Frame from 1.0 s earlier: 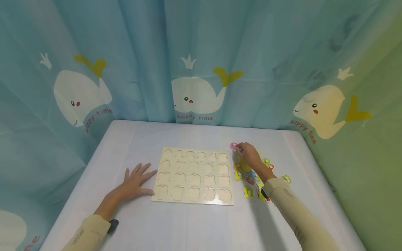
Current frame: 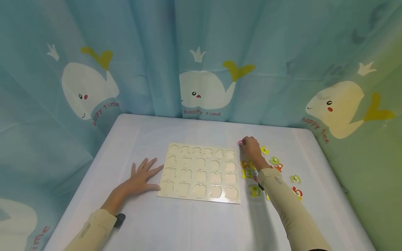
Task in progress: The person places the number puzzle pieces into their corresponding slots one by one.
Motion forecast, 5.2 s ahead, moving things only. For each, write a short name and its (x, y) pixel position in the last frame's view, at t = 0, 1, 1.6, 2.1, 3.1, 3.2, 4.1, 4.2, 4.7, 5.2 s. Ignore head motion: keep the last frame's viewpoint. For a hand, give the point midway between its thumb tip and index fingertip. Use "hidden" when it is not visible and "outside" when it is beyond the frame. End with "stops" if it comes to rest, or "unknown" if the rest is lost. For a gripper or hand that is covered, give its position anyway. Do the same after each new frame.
pink number 0 puzzle piece: (240, 144) (221, 146) (217, 147) (216, 150) (212, 151) (211, 151) (193, 152) (191, 153) (180, 152) (173, 151)
right hand: (242, 143) (222, 146) (217, 147) (216, 151) (212, 150) (212, 152) (194, 152) (191, 152) (180, 152) (173, 151)

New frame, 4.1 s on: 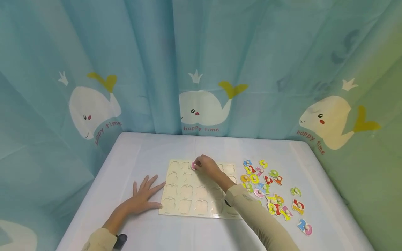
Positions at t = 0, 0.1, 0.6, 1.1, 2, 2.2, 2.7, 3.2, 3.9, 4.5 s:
pink number 0 puzzle piece: (193, 166) (192, 166) (181, 166) (173, 166) stops
orange number 1 puzzle piece: (278, 180) (278, 180) (278, 180) (278, 180) (278, 180) (278, 180) (278, 180) (278, 180) (278, 179) (274, 172)
right hand: (194, 166) (192, 166) (180, 167) (174, 165) (197, 157) (215, 155) (253, 157) (268, 163) (278, 181) (273, 172)

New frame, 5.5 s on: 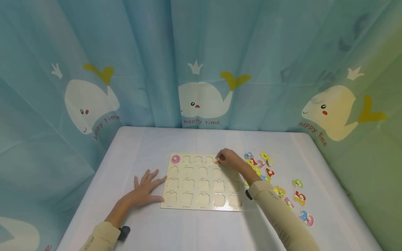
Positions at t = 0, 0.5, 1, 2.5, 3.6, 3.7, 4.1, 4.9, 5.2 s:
orange number 1 puzzle piece: (219, 160) (201, 161) (193, 161) (187, 160) stops
blue number 2 puzzle piece: (248, 155) (248, 155) (248, 155) (248, 155) (247, 156) (247, 155) (234, 154) (204, 161) (200, 161)
right hand: (219, 160) (199, 160) (193, 160) (190, 157) (248, 155) (248, 156) (236, 154) (204, 161) (200, 161)

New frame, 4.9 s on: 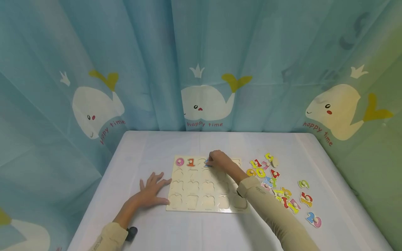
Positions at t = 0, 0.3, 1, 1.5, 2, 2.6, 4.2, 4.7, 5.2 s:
right hand: (208, 163) (204, 163) (201, 165) (201, 165) (201, 165) (200, 164) (269, 162) unknown

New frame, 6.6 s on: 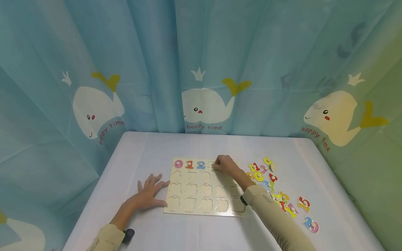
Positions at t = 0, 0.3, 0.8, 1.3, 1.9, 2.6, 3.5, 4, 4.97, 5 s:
red number 4 puzzle piece: (273, 178) (273, 178) (273, 178) (273, 178) (273, 178) (273, 178) (264, 169) (236, 167) (223, 165) (223, 165)
right hand: (215, 166) (211, 164) (212, 165) (214, 165) (240, 164) (275, 176) (262, 170) (235, 169) (222, 166) (222, 166)

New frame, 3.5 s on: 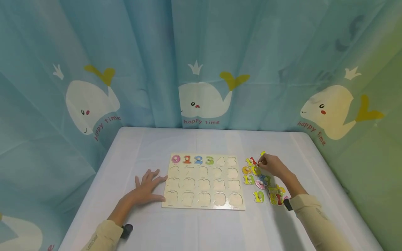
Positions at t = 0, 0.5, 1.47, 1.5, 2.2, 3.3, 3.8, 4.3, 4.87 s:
red number 4 puzzle piece: (261, 163) (233, 162) (220, 160) stops
yellow number 5 puzzle piece: (263, 154) (263, 154) (263, 154) (263, 154) (263, 154) hidden (264, 156) (251, 154) (236, 163)
right hand: (259, 165) (233, 164) (219, 161) stops

